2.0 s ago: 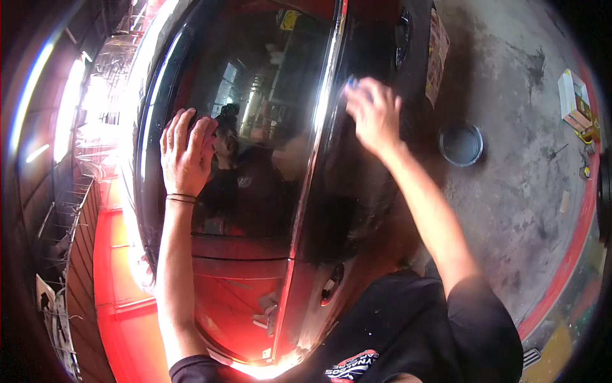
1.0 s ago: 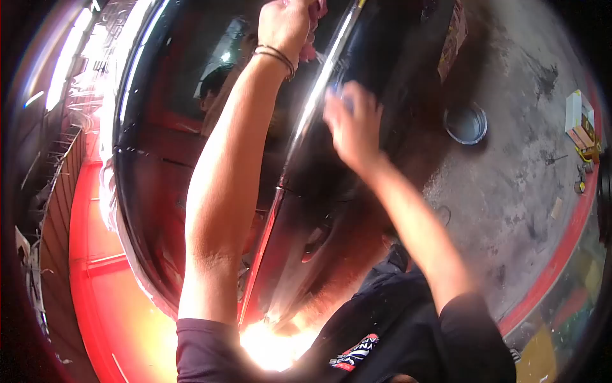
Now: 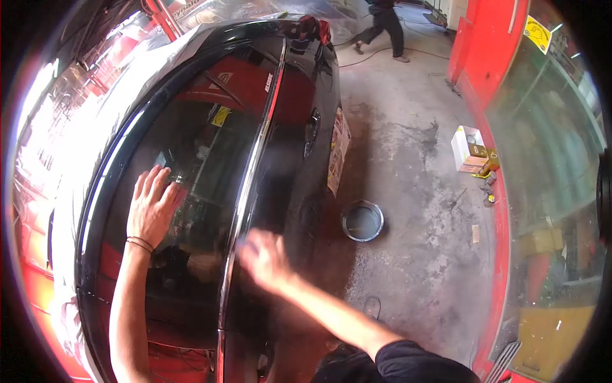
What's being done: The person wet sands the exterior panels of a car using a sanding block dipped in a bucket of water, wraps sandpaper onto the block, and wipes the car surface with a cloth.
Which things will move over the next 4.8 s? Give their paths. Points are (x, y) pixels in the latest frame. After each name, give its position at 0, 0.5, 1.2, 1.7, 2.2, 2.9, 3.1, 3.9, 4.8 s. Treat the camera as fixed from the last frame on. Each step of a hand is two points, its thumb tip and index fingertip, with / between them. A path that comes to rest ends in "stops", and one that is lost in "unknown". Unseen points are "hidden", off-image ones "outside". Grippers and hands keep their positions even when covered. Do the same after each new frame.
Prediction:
blue sanding block wrapped in grey sandpaper: (245, 247) (263, 171) (271, 143) (264, 170) (266, 166) (267, 168) (292, 127) (280, 188) (274, 264)
pink cloth: (178, 196) (177, 194) (177, 192) (176, 192) (172, 184) (180, 193) (181, 194) (181, 194) (173, 210)
left hand: (178, 196)/(174, 187) (173, 198)/(177, 178) (174, 198)/(177, 178) (178, 195)/(178, 180) (177, 193)/(174, 182) (173, 198)/(180, 177) (174, 195)/(180, 177) (174, 193)/(183, 177) (173, 209)/(182, 200)
right hand: (245, 260)/(241, 247) (260, 189)/(257, 177) (272, 155)/(264, 146) (266, 174)/(260, 162) (266, 177)/(264, 162) (263, 168)/(271, 160) (286, 134)/(295, 129) (277, 187)/(284, 180) (268, 276)/(273, 264)

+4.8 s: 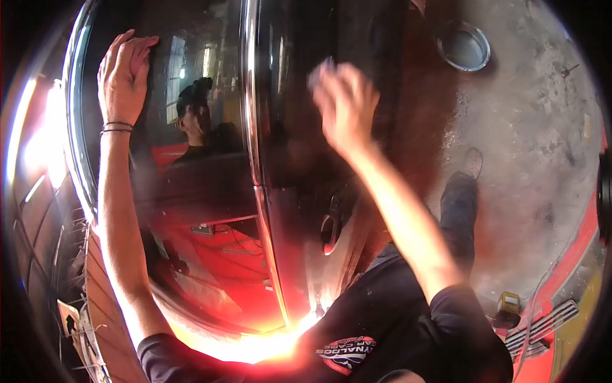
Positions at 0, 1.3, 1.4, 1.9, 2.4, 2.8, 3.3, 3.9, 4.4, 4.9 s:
blue sanding block wrapped in grey sandpaper: (323, 75) (313, 191) (310, 188) (345, 203) (548, 198) (570, 213) hidden hidden hidden hidden
pink cloth: (140, 57) (149, 183) (149, 182) (214, 224) (531, 199) (559, 218) hidden hidden hidden hidden
left hand: (140, 56)/(145, 40) (146, 182)/(145, 169) (145, 182)/(143, 169) (219, 230)/(218, 218) unknown
right hand: (318, 96)/(322, 75) (306, 202)/(311, 186) (301, 198)/(305, 183) (367, 202)/(338, 184) (563, 196)/(539, 179) (578, 204)/(567, 197) unknown

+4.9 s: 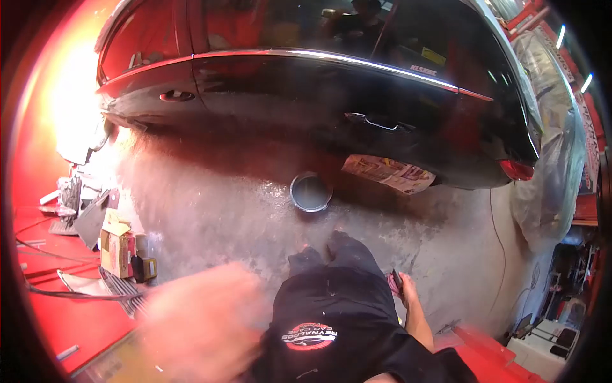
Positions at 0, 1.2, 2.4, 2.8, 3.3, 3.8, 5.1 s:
blue sanding block wrapped in grey sandpaper: (397, 281) (309, 186) (283, 159) (282, 102) (279, 98) (278, 105) (264, 98)
pink cloth: (391, 285) (309, 193) hidden hidden hidden hidden hidden
left hand: (272, 366)/(297, 345) (266, 195)/(274, 196) (282, 183)/(281, 177) (284, 180)/(281, 176) (285, 179)/(281, 177) (284, 179)/(281, 176) (299, 179)/(297, 177)
right hand: (401, 270)/(397, 275) (310, 186)/(310, 187) (289, 165)/(283, 159) (289, 106)/(279, 101) (288, 100)/(275, 97) (283, 106)/(272, 102) (274, 103)/(267, 99)

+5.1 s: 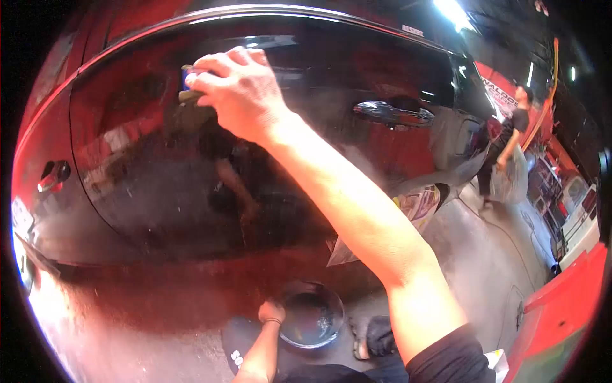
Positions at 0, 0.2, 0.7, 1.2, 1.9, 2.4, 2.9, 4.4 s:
blue sanding block wrapped in grey sandpaper: (193, 84) (337, 61) (333, 191) (327, 280) (326, 43) (307, 61) (179, 77) (67, 113)
left hand: (280, 301)/(274, 300) (287, 303)/(279, 301) (285, 315)/(273, 311) (285, 313)/(271, 313) (284, 314)/(274, 315) (283, 316)/(274, 311) (261, 326)/(258, 318) (253, 314)/(253, 309)
right hand: (214, 100)/(199, 85) (339, 81)/(335, 68) (316, 325)/(313, 320) (338, 283)/(323, 275) (344, 58)/(330, 44) (326, 69)/(308, 54) (202, 77)/(174, 73) (74, 122)/(65, 119)

